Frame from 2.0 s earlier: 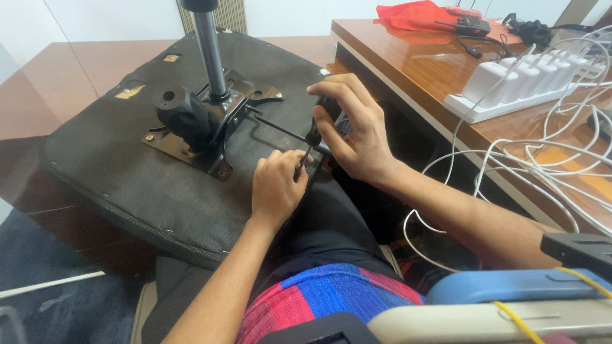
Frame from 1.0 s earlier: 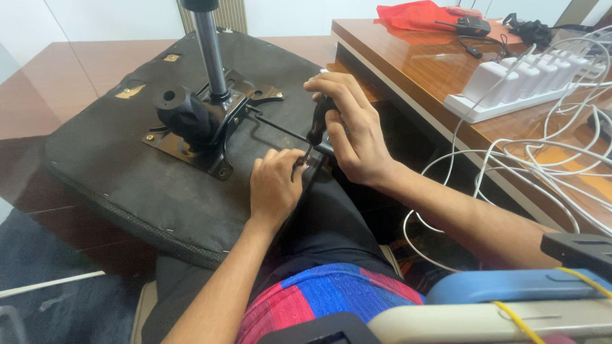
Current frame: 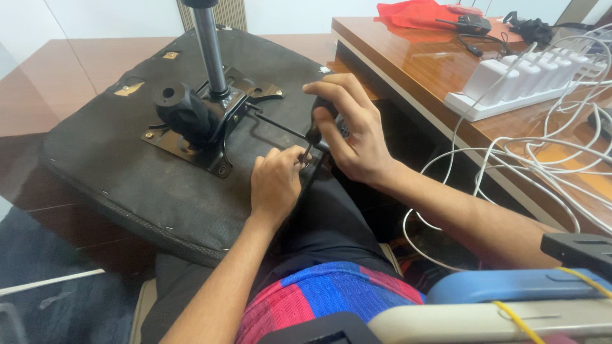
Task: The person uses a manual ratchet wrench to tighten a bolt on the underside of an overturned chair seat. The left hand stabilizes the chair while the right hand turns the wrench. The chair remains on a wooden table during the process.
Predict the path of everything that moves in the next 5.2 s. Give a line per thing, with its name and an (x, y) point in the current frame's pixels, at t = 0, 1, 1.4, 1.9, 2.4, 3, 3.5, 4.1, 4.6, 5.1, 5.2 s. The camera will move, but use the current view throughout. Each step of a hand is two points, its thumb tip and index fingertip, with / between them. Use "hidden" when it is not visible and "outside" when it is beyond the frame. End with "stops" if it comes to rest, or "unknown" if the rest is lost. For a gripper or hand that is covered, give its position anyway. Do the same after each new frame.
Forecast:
right hand: (323, 114)/(309, 88) (320, 103)/(314, 81) (346, 108)/(320, 77) (340, 107)/(318, 75) (327, 105)/(319, 84) (332, 106)/(315, 71) (321, 101)/(316, 81) (339, 114)/(314, 81) (332, 113)/(313, 77) (325, 106)/(313, 77) (324, 105)/(315, 75)

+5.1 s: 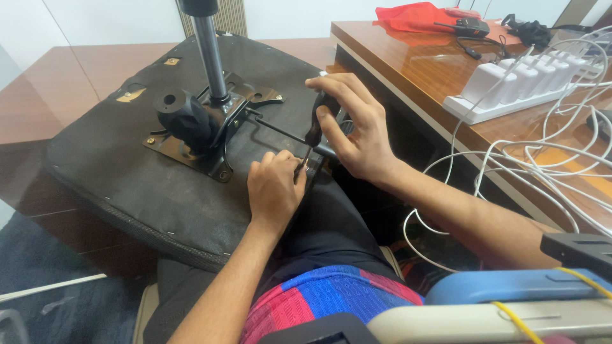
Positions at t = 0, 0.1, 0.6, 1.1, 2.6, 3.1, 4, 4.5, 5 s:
left hand: (305, 167)/(301, 166) (305, 167)/(301, 166) (306, 166)/(299, 166) (304, 166)/(301, 168) (327, 124)/(310, 98) (325, 121)/(316, 96) (318, 120)/(315, 95) (328, 118)/(303, 89) (315, 124)/(307, 94)
right hand: (324, 112)/(312, 83) (323, 110)/(313, 81) (320, 112)/(310, 83) (320, 108)/(307, 75) (327, 115)/(309, 82) (327, 110)/(311, 80) (323, 107)/(312, 78) (328, 113)/(306, 80) (310, 115)/(310, 85)

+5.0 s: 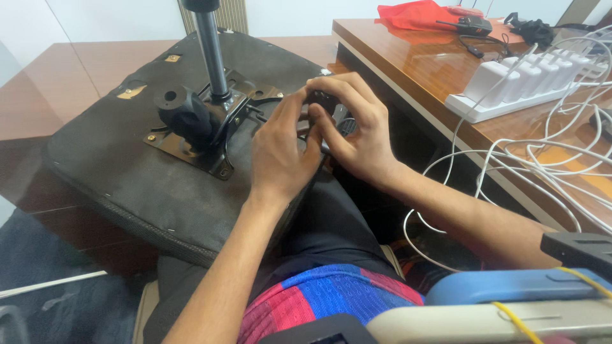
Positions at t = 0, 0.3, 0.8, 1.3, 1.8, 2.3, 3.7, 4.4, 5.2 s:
black office chair seat with metal post: (197, 143) (197, 143) (197, 143) (198, 144) (217, 136) (221, 125) (218, 127) (220, 122) (219, 120)
black-handled screwdriver: (315, 122) (320, 126) (334, 122) (333, 213) (337, 195) (355, 162) (321, 119) (316, 116) (318, 114)
left hand: (317, 121)/(310, 91) (284, 147)/(275, 129) (169, 192)/(110, 193) (143, 189)/(134, 224) (168, 181)/(173, 215) (217, 174)/(213, 220) (284, 162)/(266, 138) (290, 163)/(274, 138) (290, 165)/(274, 139)
right hand: (313, 112)/(313, 81) (313, 123)/(325, 77) (320, 117)/(331, 78) (290, 207)/(301, 168) (310, 181)/(317, 151) (331, 145)/(344, 124) (323, 96)/(352, 72) (316, 99)/(338, 80) (321, 96)/(343, 78)

